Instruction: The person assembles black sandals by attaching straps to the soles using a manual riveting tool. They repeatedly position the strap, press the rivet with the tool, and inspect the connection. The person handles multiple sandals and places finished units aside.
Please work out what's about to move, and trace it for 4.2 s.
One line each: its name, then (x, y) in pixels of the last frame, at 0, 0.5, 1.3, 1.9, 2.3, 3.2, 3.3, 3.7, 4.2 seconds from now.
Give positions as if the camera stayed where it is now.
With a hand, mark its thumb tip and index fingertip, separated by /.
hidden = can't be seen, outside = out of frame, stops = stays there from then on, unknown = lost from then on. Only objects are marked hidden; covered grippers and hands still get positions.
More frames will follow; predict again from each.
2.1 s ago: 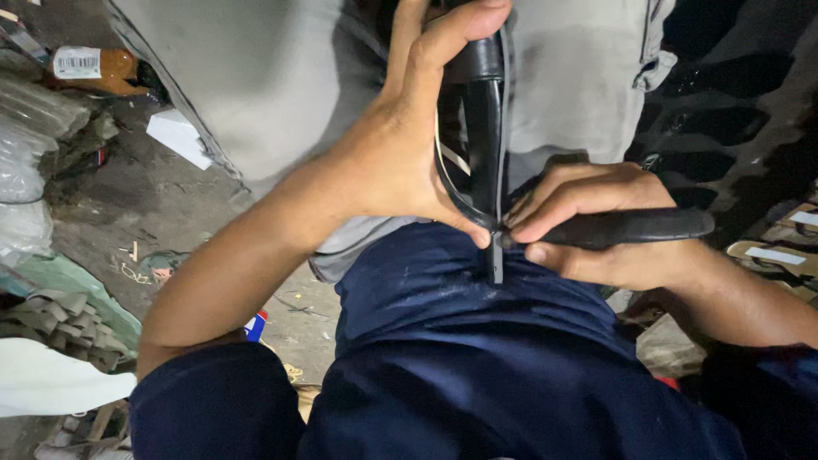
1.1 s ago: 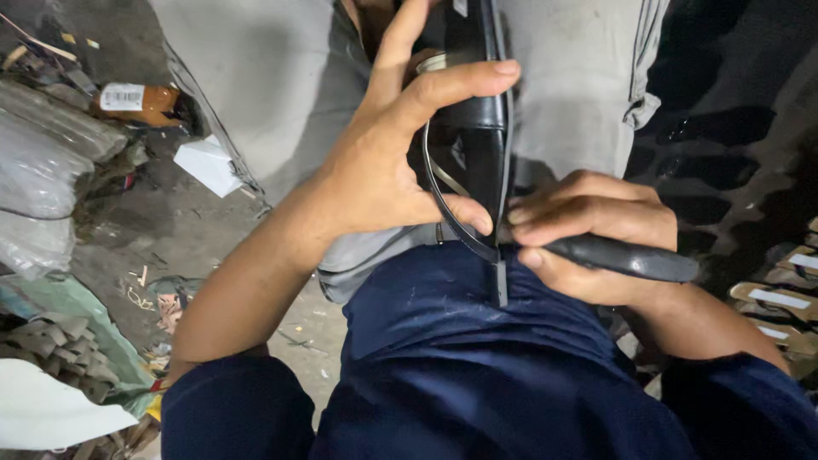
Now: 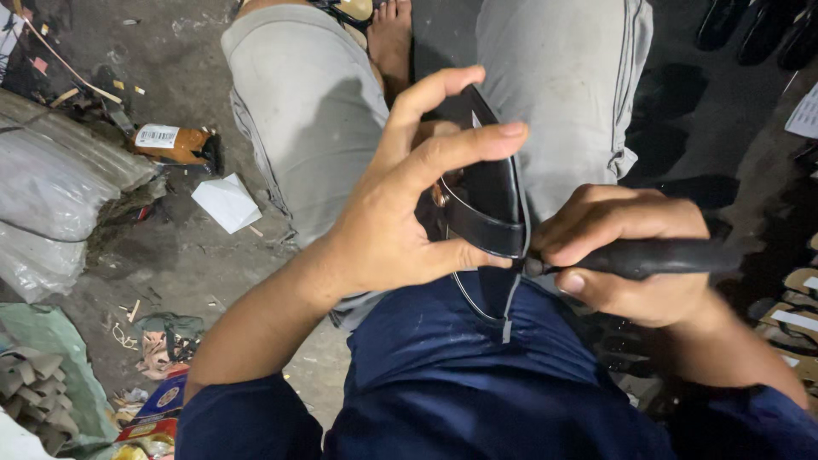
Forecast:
black strapped sandal: (486, 211) (493, 202) (493, 216) (495, 188) (489, 183) (533, 207) (534, 209) (535, 222) (541, 245)
black-handled hammer: (629, 258) (636, 238) (683, 243) (627, 142) (607, 232) (681, 269) (691, 275) (703, 288) (735, 302)
left hand: (509, 259)/(511, 141) (502, 256)/(507, 127) (515, 266)/(514, 150) (502, 158)/(497, 69) (497, 239)/(465, 59) (549, 247)/(556, 135) (549, 256)/(559, 146) (549, 260)/(561, 178) (570, 300)/(582, 213)
right hand: (557, 277)/(557, 253) (561, 250)/(560, 230) (572, 289)/(566, 262) (554, 167)/(551, 155) (544, 237)/(545, 221) (589, 265)/(599, 249) (594, 270)/(600, 253) (593, 276)/(600, 258) (613, 307)/(617, 293)

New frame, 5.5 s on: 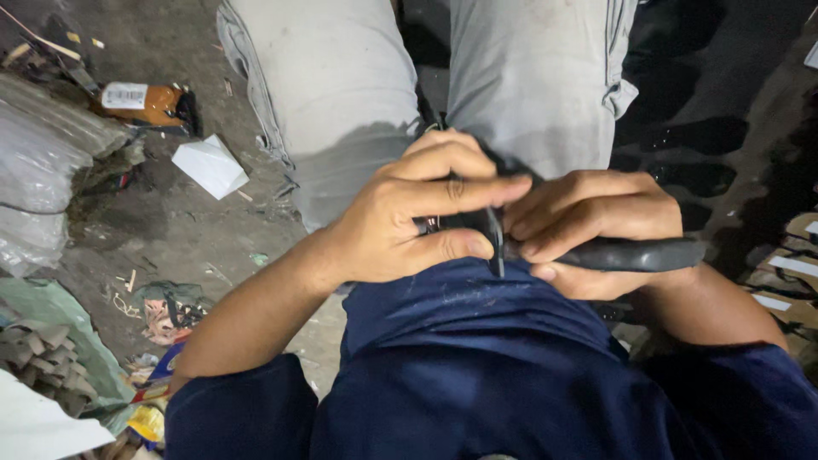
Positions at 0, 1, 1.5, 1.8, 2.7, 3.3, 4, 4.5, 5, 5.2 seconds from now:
black strapped sandal: (483, 224) (454, 159) (454, 144) (458, 157) (446, 167) (457, 157) (464, 162) (460, 169) (463, 176) (469, 170)
black-handled hammer: (607, 254) (612, 262) (602, 234) (596, 242) (574, 275) (593, 268) (598, 263) (595, 260) (595, 288) (607, 264)
left hand: (492, 266)/(523, 198) (497, 287)/(521, 205) (495, 283)/(517, 163) (486, 268)/(514, 164) (458, 196)/(362, 61) (481, 267)/(458, 110) (476, 272)/(469, 133) (472, 282)/(471, 141) (492, 274)/(481, 146) (481, 279)/(475, 140)
right hand: (527, 257)/(535, 249) (533, 278)/(536, 267) (525, 252)/(518, 226) (535, 271)/(526, 252) (499, 271)/(525, 224) (530, 283)/(529, 264) (527, 280)/(527, 259) (531, 289)/(527, 271) (516, 288)/(518, 274) (545, 293)/(541, 272)

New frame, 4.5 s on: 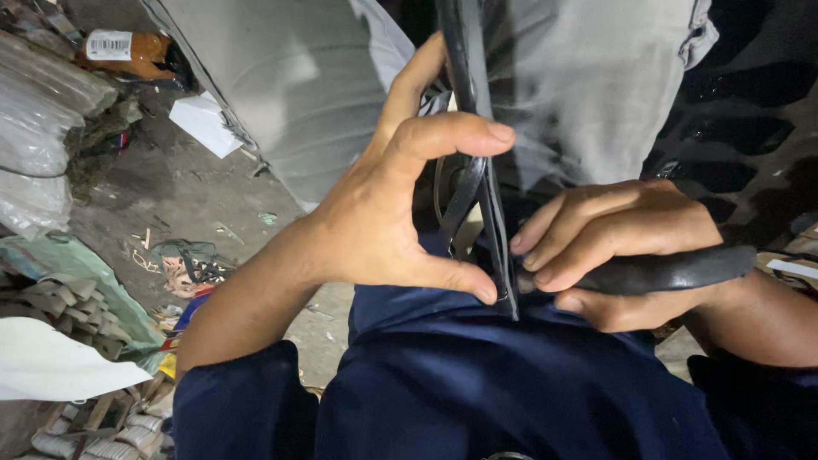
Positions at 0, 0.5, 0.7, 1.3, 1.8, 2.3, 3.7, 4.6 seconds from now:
black strapped sandal: (476, 166) (480, 174) (487, 167) (493, 164) (503, 162) (496, 165) (492, 201) (500, 217)
black-handled hammer: (636, 273) (634, 306) (651, 277) (655, 254) (654, 266) (668, 268) (683, 224) (684, 194)
left hand: (488, 294)/(490, 135) (512, 284)/(503, 142) (499, 288)/(495, 135) (465, 258)/(451, 24) (493, 279)/(497, 80) (483, 262)/(465, 34) (472, 244)/(452, 83) (487, 230)/(478, 72)
right hand: (557, 302)/(553, 284) (539, 299)/(542, 286) (572, 305)/(570, 284) (574, 279)/(569, 264) (567, 294)/(566, 272) (542, 269)/(549, 254) (539, 245)/(535, 226) (566, 232)/(559, 209)

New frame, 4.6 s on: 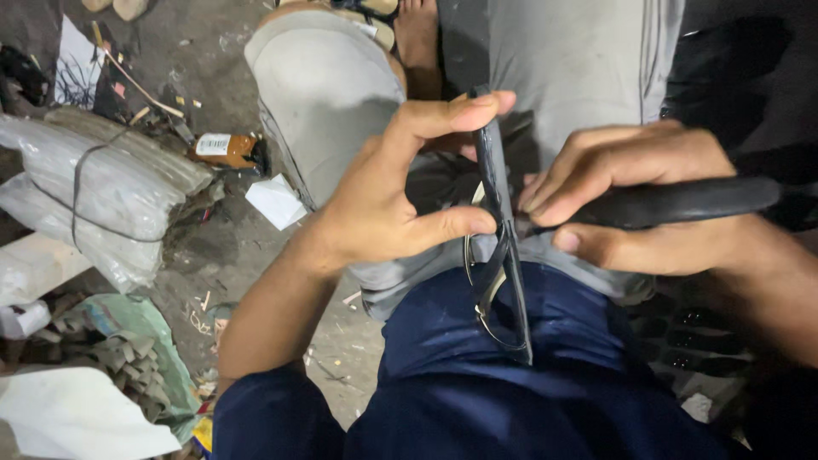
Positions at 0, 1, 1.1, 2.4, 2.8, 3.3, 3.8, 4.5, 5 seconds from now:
black strapped sandal: (498, 224) (501, 192) (500, 194) (584, 136) (577, 94) (578, 104) outside outside outside
black-handled hammer: (645, 204) (639, 287) (639, 288) (583, 228) (583, 228) (583, 228) (583, 228) (564, 226) (596, 140)
left hand: (491, 238)/(477, 115) (508, 297)/(514, 165) (514, 299)/(517, 170) (538, 190)/(565, 105) (466, 96)/(472, 63) (501, 86)/(511, 55) (596, 30)/(581, 9) (541, 241)/(518, 216) (611, 195)/(592, 152)
right hand: (558, 241)/(548, 219) (573, 312)/(566, 296) (572, 316)/(565, 299) (697, 183)/(714, 131) (673, 145)/(694, 115) (623, 121)/(634, 146) (722, 73)/(704, 60) (658, 5)/outside outside

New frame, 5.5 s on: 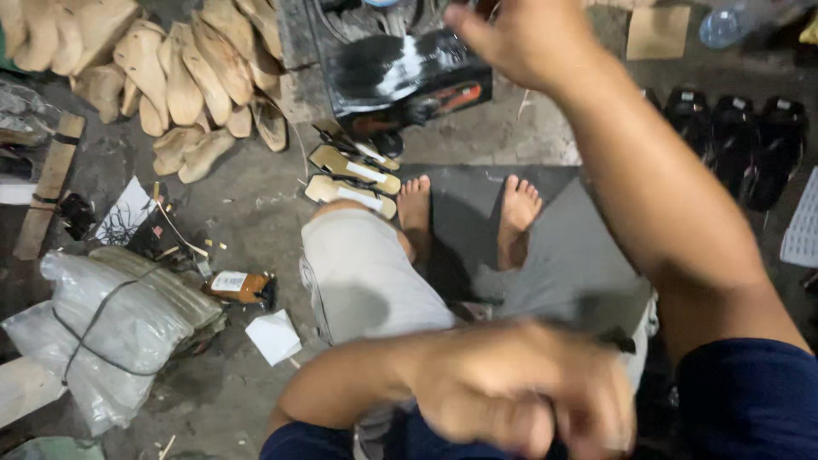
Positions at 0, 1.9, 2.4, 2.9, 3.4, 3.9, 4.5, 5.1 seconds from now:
black rubber sole: (396, 61) (418, 17) (420, 43) (391, 40) (369, 34) (484, 318) (563, 286) (563, 286)
strapped sandal upper with tan underside: (351, 197) (351, 197) (351, 197) (351, 197) (351, 197) (351, 197) (351, 197) (368, 211)
left hand: (559, 333)/(564, 303) (389, 82)/(367, 46) (399, 103)/(380, 68) (376, 80)/(355, 64) (319, 109)/(303, 80) (405, 315)/(412, 300) (343, 217)/(324, 197) (366, 179)/(341, 169)

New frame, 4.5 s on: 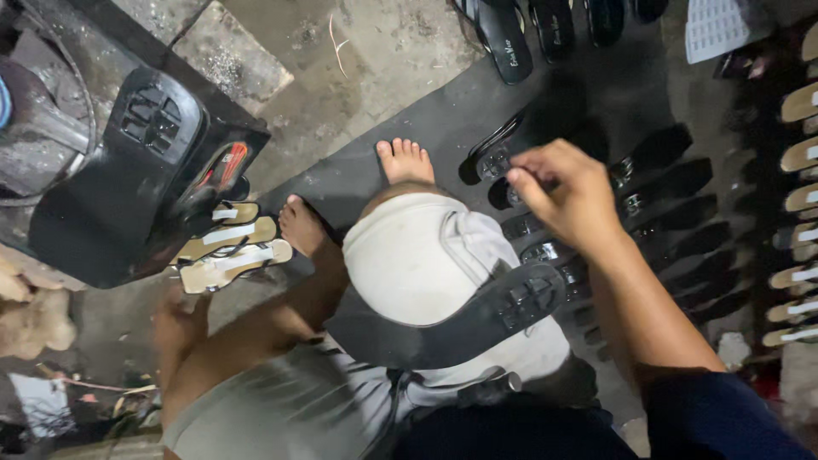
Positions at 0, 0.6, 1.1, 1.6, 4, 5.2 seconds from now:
black rubber sole: (441, 326) (441, 326) (441, 326) (441, 326) (441, 326) (655, 376)
strapped sandal upper with tan underside: (234, 264) (241, 273) (241, 259) (128, 351) (62, 61) (415, 449)
left hand: (209, 288)/(173, 281) (197, 241)/(157, 253) (184, 269)/(168, 295) (116, 414)/(107, 417) (198, 283)/(98, 258) outside/(315, 441)
right hand: (512, 181)/(519, 166) (567, 156)/(554, 136) (577, 99)/(587, 88) (628, 94)/(622, 99) (84, 15)/outside (716, 452)/(690, 381)

